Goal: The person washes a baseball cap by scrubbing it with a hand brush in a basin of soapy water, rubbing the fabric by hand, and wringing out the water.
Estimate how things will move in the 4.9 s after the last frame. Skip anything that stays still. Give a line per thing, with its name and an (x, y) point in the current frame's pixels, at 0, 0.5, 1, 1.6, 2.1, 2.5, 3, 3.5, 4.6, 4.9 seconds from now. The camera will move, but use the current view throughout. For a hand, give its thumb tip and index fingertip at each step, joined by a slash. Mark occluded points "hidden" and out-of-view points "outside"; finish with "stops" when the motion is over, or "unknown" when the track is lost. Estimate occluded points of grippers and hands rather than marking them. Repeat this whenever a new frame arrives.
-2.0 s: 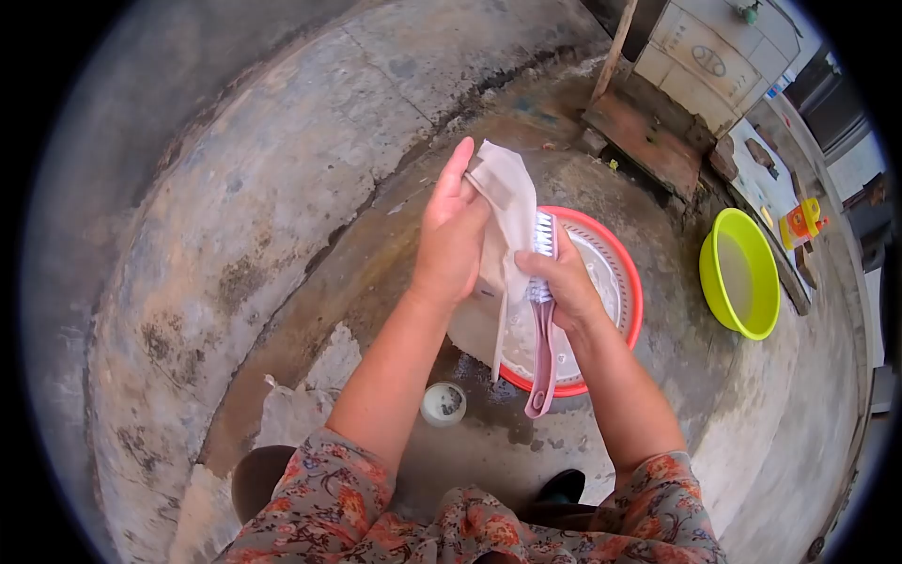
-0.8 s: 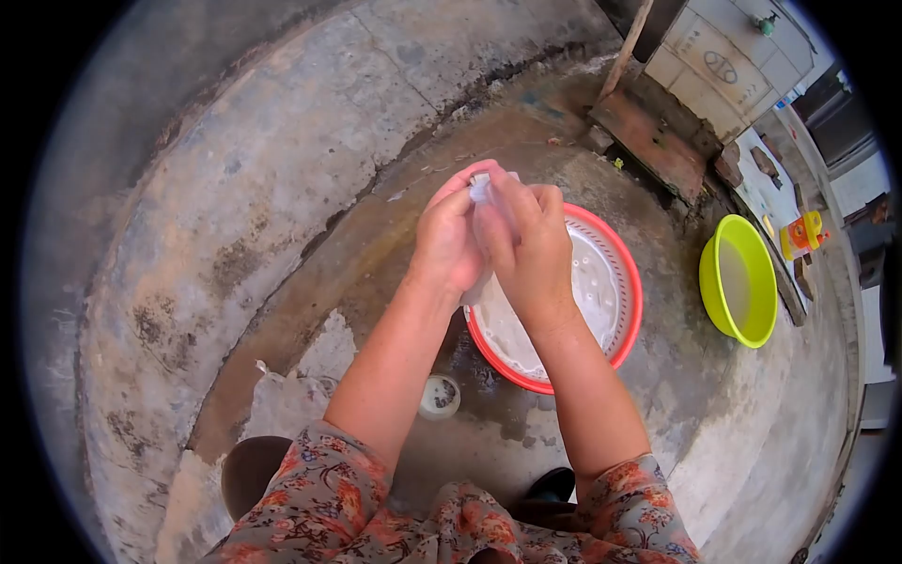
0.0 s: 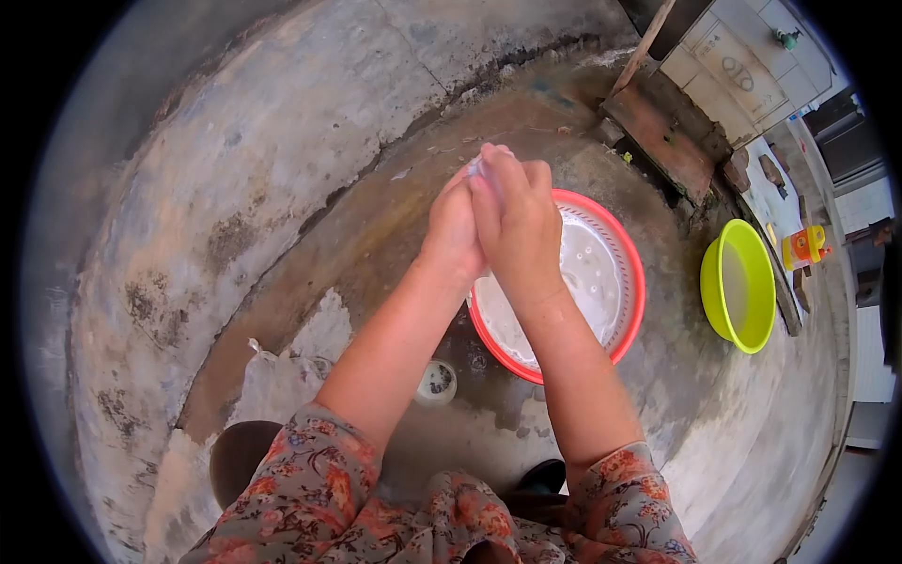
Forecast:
white baseball cap: (475, 176) (509, 223) (490, 281) (522, 233) (537, 221) (537, 191) (551, 193) (529, 189) (533, 221) (518, 228)
pink scrub brush: (488, 183) (520, 144) (507, 181) (537, 160) (565, 205) (498, 225) (497, 208) (505, 243) (566, 254) (564, 225)
left hand: (502, 169)/(515, 148) (509, 166)/(523, 148) (496, 163)/(510, 147) (531, 191)/(544, 172) (529, 176)/(545, 160) (506, 174)/(525, 154) (506, 168)/(529, 148) (503, 165)/(513, 136) (544, 205)/(527, 140) (560, 228)/(553, 156)
right hand: (485, 154)/(497, 125) (509, 136)/(521, 112) (488, 206)/(496, 180) (531, 147)/(542, 126) (578, 133)/(584, 118) (490, 234)/(493, 200) (487, 219)/(495, 184) (494, 240)/(497, 207) (576, 193)/(579, 169) (569, 181)/(587, 154)

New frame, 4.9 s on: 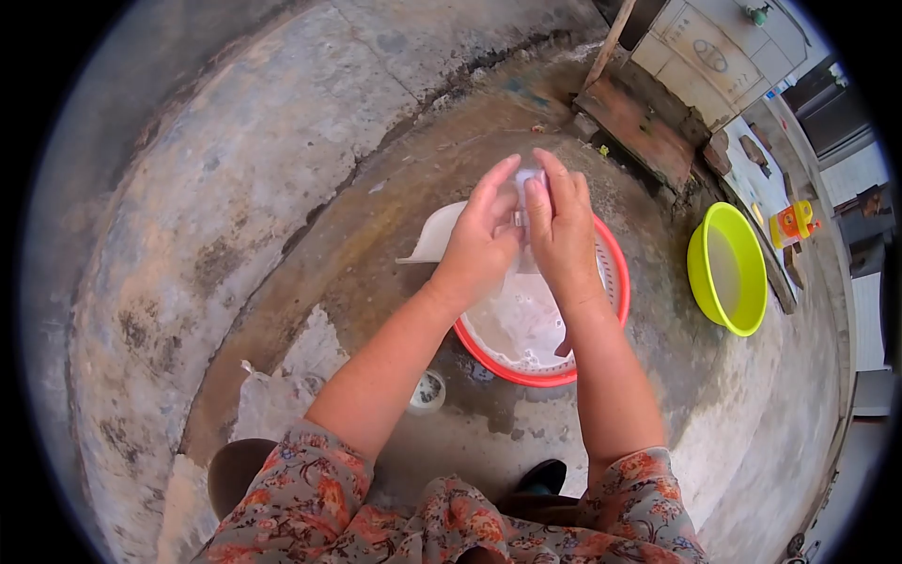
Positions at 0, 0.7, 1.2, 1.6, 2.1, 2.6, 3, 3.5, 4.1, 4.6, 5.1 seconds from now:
white baseball cap: (486, 233) (505, 239) (509, 199) (514, 196) (513, 202) (506, 227) (489, 245) (473, 233) (496, 256) (494, 243) (498, 225)
pink scrub brush: (533, 226) (548, 223) (488, 239) (485, 227) (493, 211) (554, 251) (485, 257) (463, 251) (543, 186) (566, 235) (574, 213)
left hand: (528, 229)/(516, 156) (474, 179)/(524, 201) (489, 189)/(525, 189) (464, 169)/(516, 167) (465, 168)/(513, 165) (497, 192)/(522, 182) (469, 217)/(491, 201) (466, 201)/(491, 185) (495, 201)/(519, 188) (496, 207)/(519, 195) (453, 172)/(517, 179)
right hand: (534, 181)/(551, 151) (502, 236)/(507, 169) (476, 242)/(496, 181) (454, 233)/(480, 178) (491, 187)/(512, 150) (533, 215)/(548, 170) (460, 300)/(430, 245) (467, 226)/(476, 172) (519, 171)/(537, 142) (552, 177)/(561, 159) (537, 187)/(554, 142)

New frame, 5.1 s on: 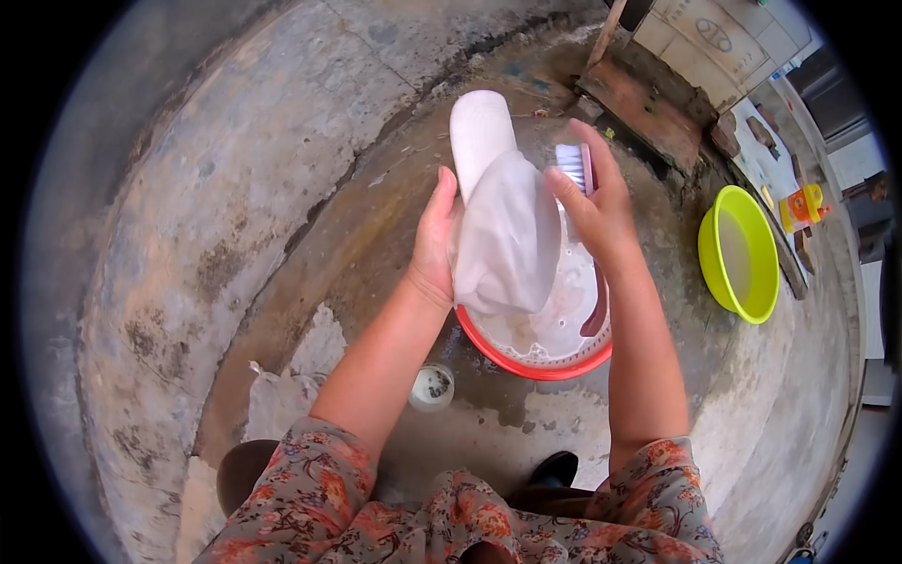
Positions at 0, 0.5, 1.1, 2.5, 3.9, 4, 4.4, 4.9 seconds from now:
white baseball cap: (500, 219) (479, 170) (465, 192) (484, 217) (515, 218) (498, 198) (514, 250) (545, 235)
pink scrub brush: (581, 204) (442, 216) (469, 164) (486, 166) (569, 203) (521, 209) (540, 246) (593, 216)
left hand: (450, 165)/(519, 169) (448, 173)/(484, 167) (467, 169)/(509, 162) (448, 157)/(514, 150) (461, 155)/(532, 156) (465, 157)/(527, 155) (497, 178)/(536, 178) (539, 198)/(579, 194)
right hand: (541, 177)/(557, 129) (446, 228)/(443, 183) (461, 150)/(473, 118) (485, 170)/(495, 136) (544, 121)/(546, 104) (519, 181)/(532, 142) (513, 189)/(523, 142) (580, 148)/(589, 133)

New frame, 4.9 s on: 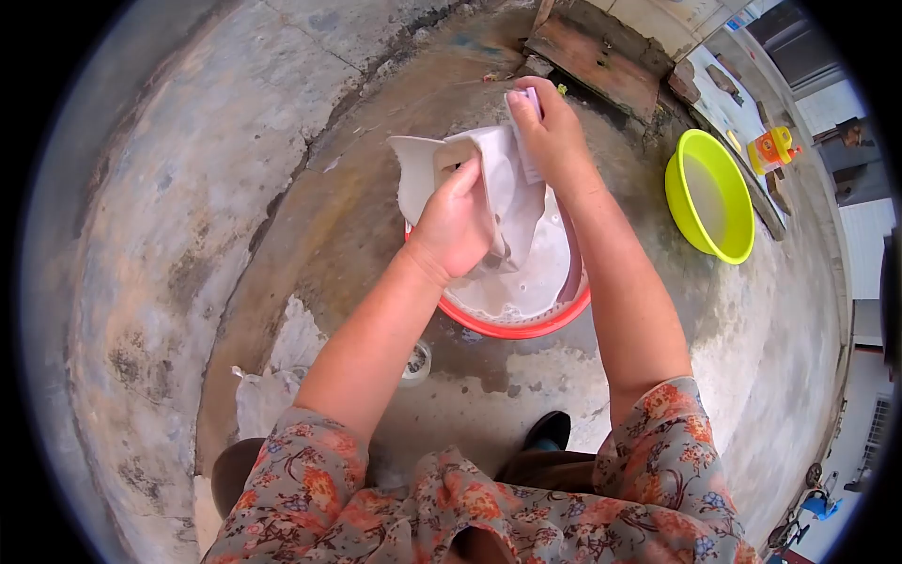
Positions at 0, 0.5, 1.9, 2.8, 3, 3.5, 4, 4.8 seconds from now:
white baseball cap: (490, 186) (506, 229) (494, 221) (480, 268) (486, 253) (482, 275) (484, 235) (494, 238)
pink scrub brush: (540, 162) (570, 220) (458, 231) (481, 237) (528, 206) (500, 240) (548, 226) (517, 222)
left hand: (478, 149)/(520, 141) (482, 198)/(508, 194) (451, 202)/(473, 197) (456, 221)/(472, 216) (451, 215)/(467, 216) (462, 223)/(484, 218) (446, 200)/(464, 201) (487, 211)/(507, 209)
right hand: (516, 95)/(525, 80) (551, 169)/(558, 156) (463, 243)/(468, 209) (487, 250)/(481, 217) (513, 209)/(525, 184) (492, 239)/(494, 206) (540, 214)/(554, 199) (506, 213)/(518, 191)

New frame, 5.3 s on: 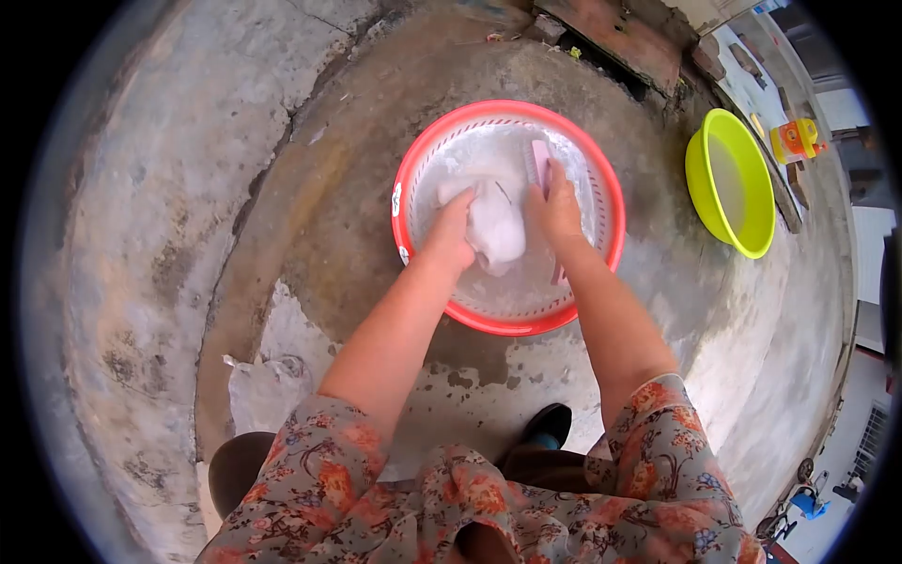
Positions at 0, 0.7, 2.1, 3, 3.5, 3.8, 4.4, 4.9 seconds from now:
white baseball cap: (490, 221) (476, 203) (485, 206) (489, 232) (491, 246) (501, 209) (496, 224) (499, 246)
pink scrub brush: (545, 186) (481, 224) (481, 251) (564, 269) (538, 282) stops
left hand: (469, 190)/(483, 196) (473, 190)/(498, 190) (450, 191)/(480, 188) (460, 217)/(463, 218) (458, 226)/(467, 225) (462, 219)/(470, 218) (441, 176)/(481, 173) (459, 218)/(459, 198)
right hand: (539, 191)/(558, 164) (495, 228)/(493, 191) (489, 247)/(479, 201) (538, 185)/(554, 150) (504, 189)/(526, 172) (535, 156)/(537, 144) (526, 304)/(526, 299) (518, 227)/(516, 192)

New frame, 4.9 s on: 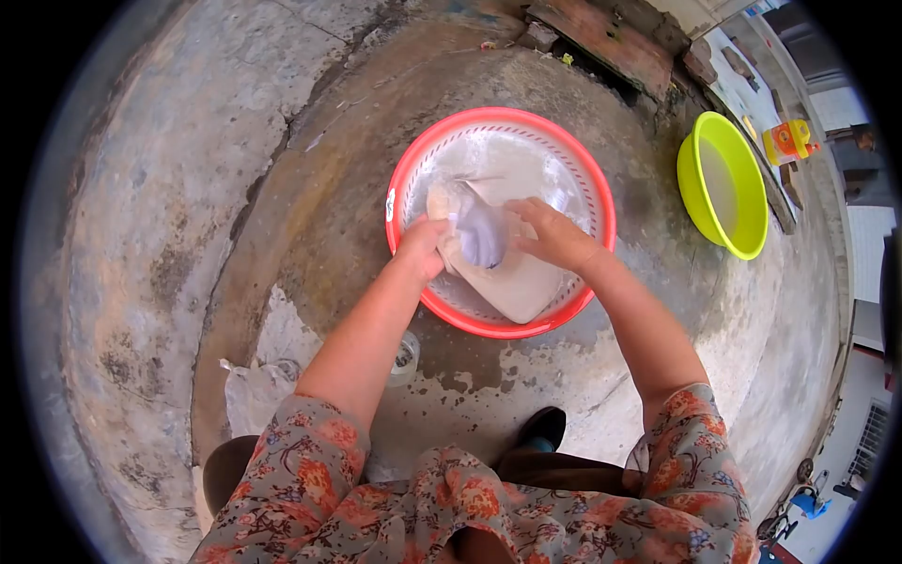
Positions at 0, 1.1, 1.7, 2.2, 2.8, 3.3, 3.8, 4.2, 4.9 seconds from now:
white baseball cap: (490, 247) (514, 175) (518, 153) (507, 163) (511, 162) (550, 150) (554, 209) (536, 177) (512, 154)
left hand: (451, 219)/(451, 201) (521, 179)/(524, 143) (511, 176)/(487, 109) (514, 190)/(490, 158) (508, 195)/(487, 164) (506, 221)/(507, 131) (506, 165)/(493, 138) (458, 116)/(480, 130) (419, 103)/(446, 110)
right hand: (509, 228)/(506, 193) (489, 150)/(500, 133) (510, 115)/(519, 108) (494, 105)/(489, 133) (506, 102)/(497, 144) (629, 91)/(603, 105) (644, 112)/(634, 139) (628, 110)/(585, 94) (604, 119)/(583, 84)

